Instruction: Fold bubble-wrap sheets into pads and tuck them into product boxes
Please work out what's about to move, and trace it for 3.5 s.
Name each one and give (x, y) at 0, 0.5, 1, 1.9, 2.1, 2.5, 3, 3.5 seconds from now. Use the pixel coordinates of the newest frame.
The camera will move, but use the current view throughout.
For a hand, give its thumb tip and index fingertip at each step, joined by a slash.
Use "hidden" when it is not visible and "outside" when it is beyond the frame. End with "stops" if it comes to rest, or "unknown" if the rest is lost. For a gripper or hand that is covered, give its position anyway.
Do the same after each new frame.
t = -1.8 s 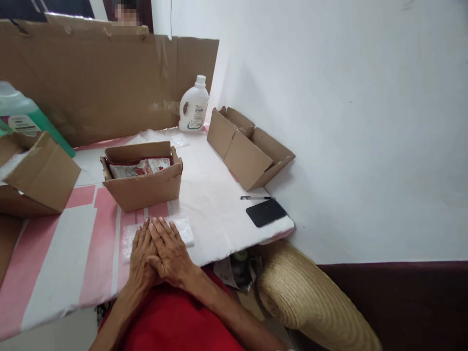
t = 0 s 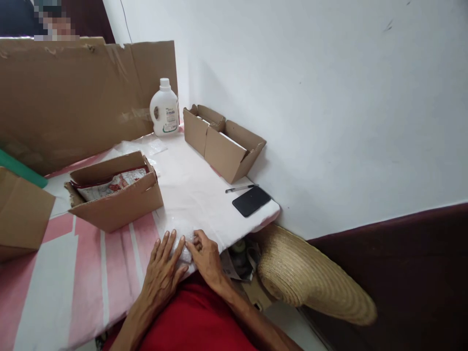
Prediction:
small bubble-wrap sheet: (180, 250) (178, 248) (188, 245) (103, 179) (107, 187) (112, 189) (113, 186) (145, 180)
cardboard box with red-and-white packet: (116, 193) (116, 193) (116, 193) (116, 193) (116, 193) (116, 193) (119, 198) (148, 190)
left hand: (182, 263)/(184, 240) (183, 265)/(185, 243) (174, 251)/(184, 238) (99, 196)/(106, 184) (119, 199)/(121, 198) (115, 197)/(114, 188) (100, 201)/(100, 189) (109, 211)/(121, 192)
right hand: (188, 241)/(190, 237) (170, 252)/(171, 225) (190, 268)/(184, 237) (119, 186)/(115, 187) (117, 192)/(120, 195) (114, 183)/(107, 184) (126, 165)/(124, 162) (185, 178)/(172, 170)

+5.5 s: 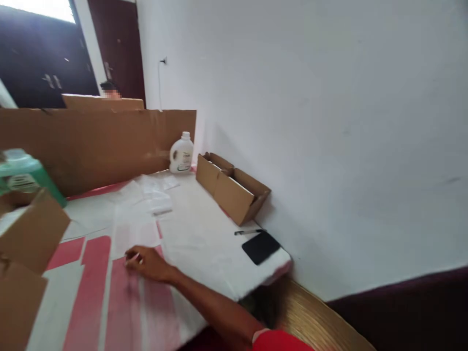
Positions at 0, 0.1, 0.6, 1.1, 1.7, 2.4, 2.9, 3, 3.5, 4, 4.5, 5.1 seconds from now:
torn cardboard box with white carton: (213, 173) (213, 173) (215, 171) (199, 179) (201, 199) (150, 191) (148, 193) (148, 193) (149, 195) (148, 206) (145, 210) (145, 210)
wide bubble-wrap sheet: (159, 202) (159, 202) (159, 202) (159, 202) (155, 201) (137, 262) (138, 263) (136, 270) (138, 303) (156, 299) (169, 276) (138, 264)
right hand: (125, 265)/(124, 258) (160, 231)/(159, 222) (207, 168)/(210, 164) (203, 179)/(202, 180) (209, 204)/(205, 207) (157, 197)/(153, 194) (148, 268)/(155, 276) (154, 272)/(157, 281) (176, 266)/(183, 274) (189, 264)/(185, 257) (187, 259)/(187, 248) (187, 260)/(191, 262)

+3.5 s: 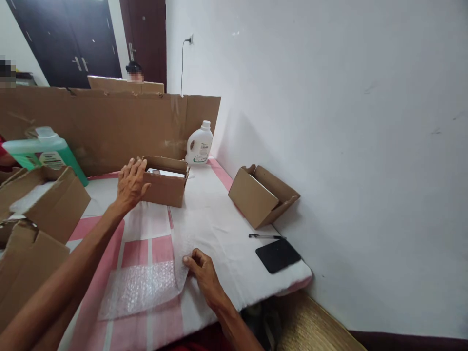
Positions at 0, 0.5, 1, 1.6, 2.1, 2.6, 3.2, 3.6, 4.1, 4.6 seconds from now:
torn cardboard box with white carton: (162, 182) (161, 193) (158, 196) stops
wide bubble-wrap sheet: (145, 283) (162, 282) (176, 264) (147, 249) (146, 289) (160, 274) (152, 283) (160, 276) (160, 281) (158, 297)
left hand: (147, 181)/(146, 165) (152, 192)/(151, 193) (165, 276)/(166, 257) (144, 253)/(153, 249) (179, 319)/(184, 316) (158, 292)/(166, 269) (141, 276)/(130, 255) (138, 271)/(126, 251) (127, 278)/(115, 255) outside/(127, 311)
right hand: (184, 256)/(191, 264) (197, 256)/(193, 248) (197, 253)/(197, 241) (197, 254)/(200, 256) (171, 288)/(166, 291) (131, 295)/(144, 256) (178, 260)/(189, 235) (176, 257)/(192, 233) (193, 263)/(202, 238) (214, 326)/(202, 284)

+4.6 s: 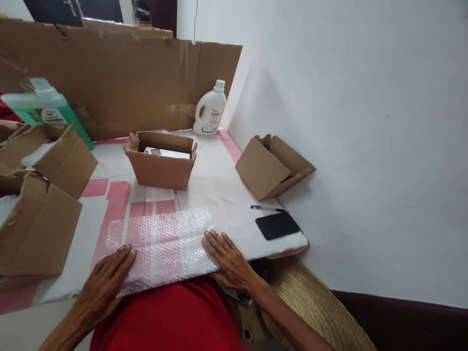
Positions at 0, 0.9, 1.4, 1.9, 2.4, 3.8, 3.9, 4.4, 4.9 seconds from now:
wide bubble-wrap sheet: (162, 249) (161, 234) (160, 232) (163, 232) (162, 228) (196, 219) (195, 217) (196, 213) (197, 217)
left hand: (126, 284)/(135, 256) (112, 248)/(109, 250) (130, 247)/(118, 227) (158, 253)/(151, 226) (123, 255)/(126, 240) (194, 246)/(203, 227) (194, 249)/(202, 229) (191, 255)/(195, 236) (180, 241)/(190, 230)
right hand: (210, 274)/(202, 241) (209, 224)/(214, 236) (194, 229)/(204, 212) (170, 252)/(182, 222) (192, 235)/(202, 212) (206, 212)/(207, 220) (207, 212)/(208, 218) (176, 231)/(178, 213) (208, 217)/(208, 203)

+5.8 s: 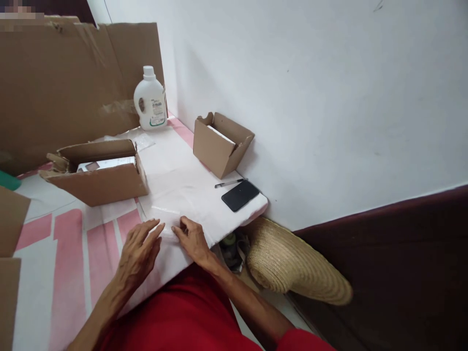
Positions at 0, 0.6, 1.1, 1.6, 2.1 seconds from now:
wide bubble-wrap sheet: (166, 223) (165, 228) (171, 223) (91, 139) (98, 155)
left hand: (158, 240)/(165, 223) (175, 245)/(172, 223) (156, 231)/(170, 220) (95, 190)/(74, 166) (66, 192)/(48, 171)
right hand: (173, 227)/(178, 233) (160, 234)/(162, 212) (168, 239)/(169, 211) (113, 143)/(106, 144) (100, 151)/(104, 150)

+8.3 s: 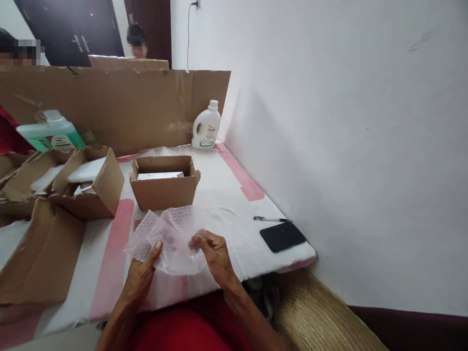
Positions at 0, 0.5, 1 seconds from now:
long bubble-wrap strip: (165, 240) (157, 259) (150, 267)
left hand: (160, 242)/(159, 239) (133, 258)/(129, 259) (123, 267)/(118, 270)
right hand: (193, 235)/(192, 249) (203, 246)/(204, 255) (192, 243)/(192, 247)

